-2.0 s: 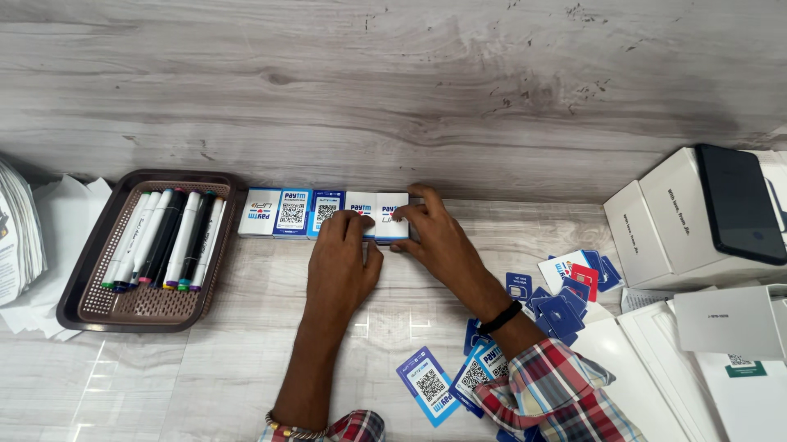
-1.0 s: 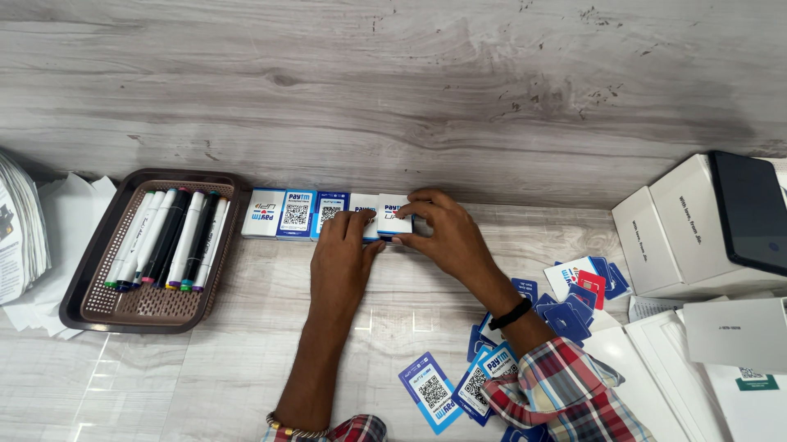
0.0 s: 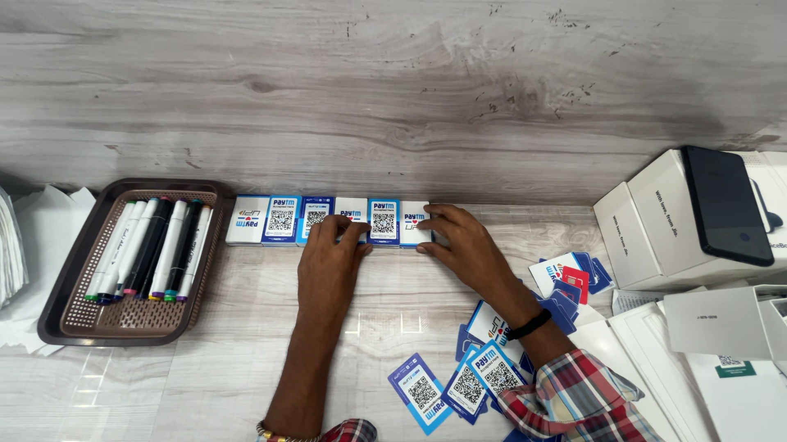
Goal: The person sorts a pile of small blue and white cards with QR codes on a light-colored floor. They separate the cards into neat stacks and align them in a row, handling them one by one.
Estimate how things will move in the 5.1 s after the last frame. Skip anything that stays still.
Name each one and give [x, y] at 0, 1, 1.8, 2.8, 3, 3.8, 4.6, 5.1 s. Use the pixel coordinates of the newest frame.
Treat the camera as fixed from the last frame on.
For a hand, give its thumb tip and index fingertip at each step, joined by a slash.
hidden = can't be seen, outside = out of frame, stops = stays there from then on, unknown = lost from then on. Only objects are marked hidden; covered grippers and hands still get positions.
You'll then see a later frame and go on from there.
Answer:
bunch of Paytm QR cards: [494, 328] [494, 328] [535, 316] [513, 340] [568, 330] [536, 347] [587, 427] outside
blue and cyan QR card: [421, 393] [421, 393] [421, 393] [421, 393] [421, 393] [421, 393] [440, 387] [496, 385]
blue SIM card: hidden hidden hidden hidden [473, 324] [436, 245] stops
left hand: [370, 249]/[365, 228] [461, 316]/[463, 264] [495, 316]/[470, 295] [503, 353]/[490, 344] [483, 327]/[478, 314] [482, 379]/[466, 361] [450, 392]/[434, 336] [495, 367]/[488, 348]
right hand: [419, 249]/[423, 228] [535, 282]/[553, 244] [550, 323]/[546, 301] [531, 344]/[522, 333] [581, 332]/[579, 319] [548, 350]/[541, 321] [604, 432]/[572, 410] outside/[547, 441]

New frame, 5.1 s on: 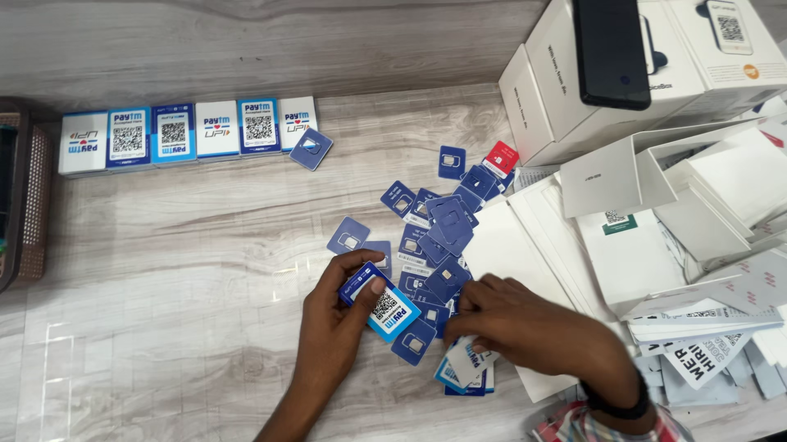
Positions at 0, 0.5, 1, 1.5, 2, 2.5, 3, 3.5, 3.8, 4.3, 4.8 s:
bunch of Paytm QR cards: [467, 360] [415, 268] [444, 235] [388, 311] [372, 311] [371, 314] [346, 311] [369, 316] [383, 308] [391, 314] [382, 312]
blue and cyan QR card: [379, 302] [387, 299] [341, 267] [307, 285] hidden hidden hidden hidden hidden hidden hidden
left hand: [383, 281]/[380, 261] [373, 286]/[385, 260] [362, 280]/[356, 236] [311, 273]/[328, 251] [315, 327]/[342, 252] [296, 304]/[334, 249] [280, 282]/[325, 234] [366, 301]/[381, 261] [370, 310]/[381, 257] [367, 303]/[382, 246] [366, 317]/[375, 247]
right hand: [481, 355]/[448, 342] [433, 269]/[422, 246] [452, 245]/[452, 213] [409, 311]/[401, 285] [389, 309]/[386, 285] [388, 312]/[399, 279] [354, 381]/[357, 329] [379, 384]/[381, 335] [378, 363]/[395, 324] [388, 365]/[407, 324] [387, 363]/[403, 317]

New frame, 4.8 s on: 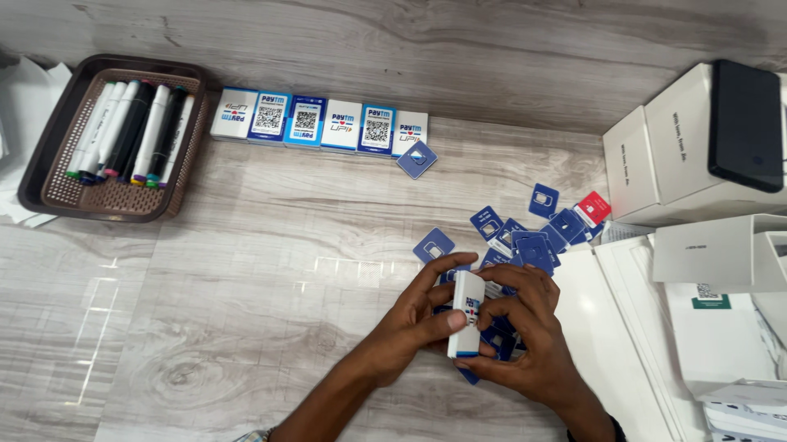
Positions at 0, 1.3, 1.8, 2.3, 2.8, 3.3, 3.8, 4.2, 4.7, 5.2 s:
bunch of Paytm QR cards: [467, 314] [422, 129] [413, 125] [406, 131] [405, 129] [403, 128] [408, 131] stops
long white envelope: [603, 344] [603, 344] [603, 344] [603, 344] [603, 344] [603, 344] [603, 344] [603, 344] [540, 339] [546, 363]
left hand: [464, 312]/[468, 256] [371, 156]/[375, 137] [372, 154]/[374, 135] [373, 153]/[373, 136] [387, 155]/[379, 128] [386, 157]/[381, 125] [375, 153]/[363, 124] [414, 179]/[418, 152] [473, 275]/[472, 227] [482, 300]/[494, 253]
right hand: [456, 364]/[481, 326] [419, 165]/[433, 138] [403, 165]/[409, 132] [401, 164]/[406, 135] [394, 165]/[405, 130] [392, 160]/[406, 125] [419, 179]/[426, 134] [543, 256]/[578, 219] [514, 321]/[548, 262] [602, 319]/[615, 296]

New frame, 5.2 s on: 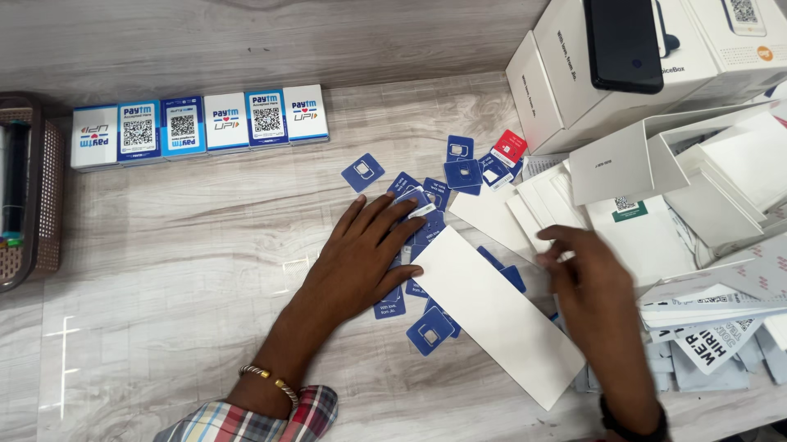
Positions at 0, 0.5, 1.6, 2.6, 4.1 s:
Paytm QR card: hidden hidden [552, 335] [513, 383] outside
long white envelope: [497, 317] [487, 307] [550, 228] [565, 242] [568, 257]
left hand: [423, 272]/[424, 221] [421, 266]/[418, 218] [536, 398]/[547, 346] [505, 382]/[523, 352] outside
right hand: [540, 260]/[547, 234] [502, 324]/[520, 275] [556, 268]/[563, 229] [530, 275]/[520, 251] [497, 289]/[508, 239]

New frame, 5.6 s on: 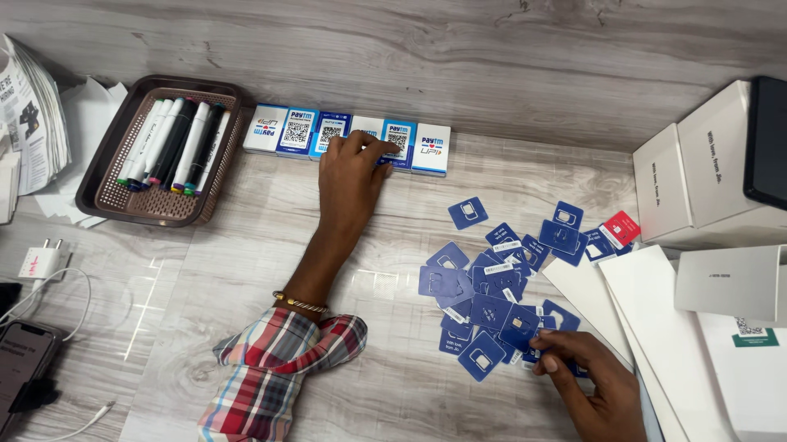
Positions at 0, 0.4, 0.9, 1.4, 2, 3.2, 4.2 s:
bunch of blue SIM cards: [473, 292] [490, 299] [500, 295] [486, 290] [479, 277] [498, 311] [524, 325]
left hand: [391, 168]/[394, 146] [470, 322]/[463, 236] [481, 319]/[481, 269] [474, 281]/[483, 258] [461, 269]/[481, 253] [491, 308]/[505, 283] [499, 314]/[526, 287]
right hand: [548, 359]/[544, 339] [542, 351]/[552, 318] [508, 320]/[521, 285] [544, 309]/[535, 284] [505, 318]/[526, 278] [496, 332]/[507, 317] [512, 325]/[521, 311]

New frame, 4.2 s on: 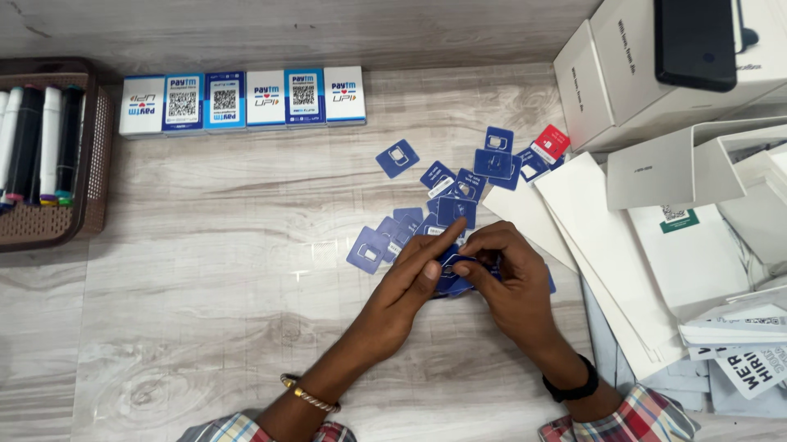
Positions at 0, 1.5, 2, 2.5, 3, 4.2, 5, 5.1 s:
bunch of blue SIM cards: [453, 273] [446, 259] [427, 263] [435, 274] [427, 273] [425, 305] [462, 252] [459, 253]
left hand: [436, 261]/[463, 225] [443, 273]/[451, 231] [427, 264]/[445, 232] [441, 296]/[435, 221] [440, 302]/[426, 217] [457, 328]/[454, 298] [380, 278]/[372, 231] [385, 268]/[378, 234]
right hand: [456, 267]/[462, 250] [464, 263]/[470, 248] [428, 315]/[435, 273] [433, 322]/[452, 273] [429, 326]/[438, 283] [436, 324]/[451, 328] [447, 282]/[472, 268] [443, 284]/[467, 270]

